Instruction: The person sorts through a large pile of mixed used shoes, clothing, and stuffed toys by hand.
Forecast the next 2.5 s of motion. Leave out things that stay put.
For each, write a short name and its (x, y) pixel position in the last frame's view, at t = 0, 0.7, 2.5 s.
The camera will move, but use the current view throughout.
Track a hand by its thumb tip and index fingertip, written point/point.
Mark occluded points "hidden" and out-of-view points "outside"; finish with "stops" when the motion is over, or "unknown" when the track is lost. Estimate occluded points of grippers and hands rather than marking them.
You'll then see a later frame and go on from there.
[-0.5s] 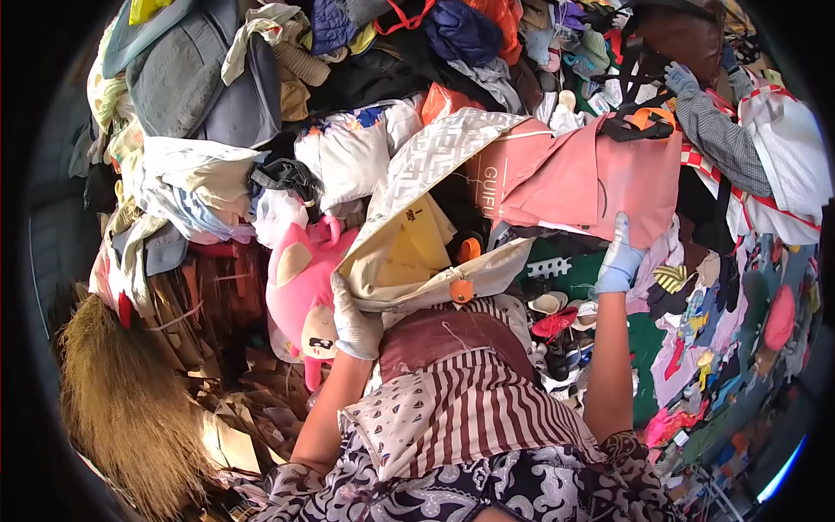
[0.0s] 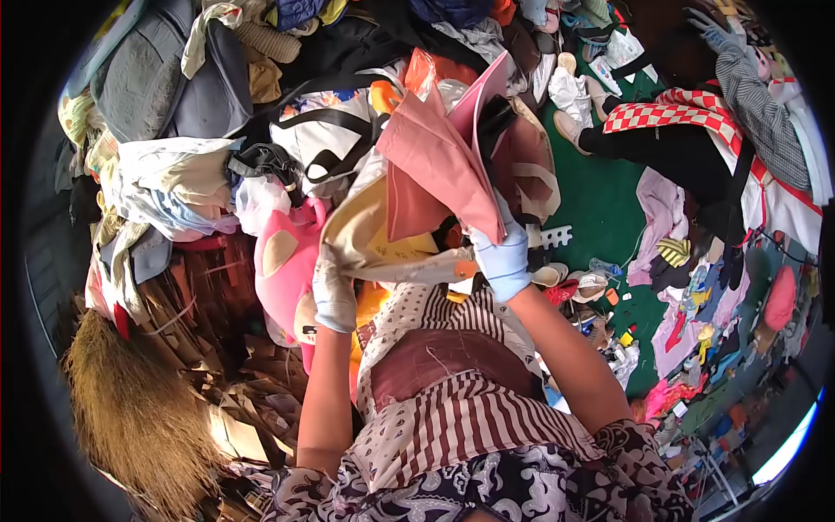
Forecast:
pink tote bag: (441, 154) (420, 193) hidden
large cream patterned tote bag: (391, 238) (432, 214) (458, 180)
left hand: (330, 248)/(343, 241) (361, 256)/(364, 249) (486, 217)/(491, 204)
right hand: (469, 223)/(477, 191) (427, 231)/(431, 215) (388, 214)/(383, 204)

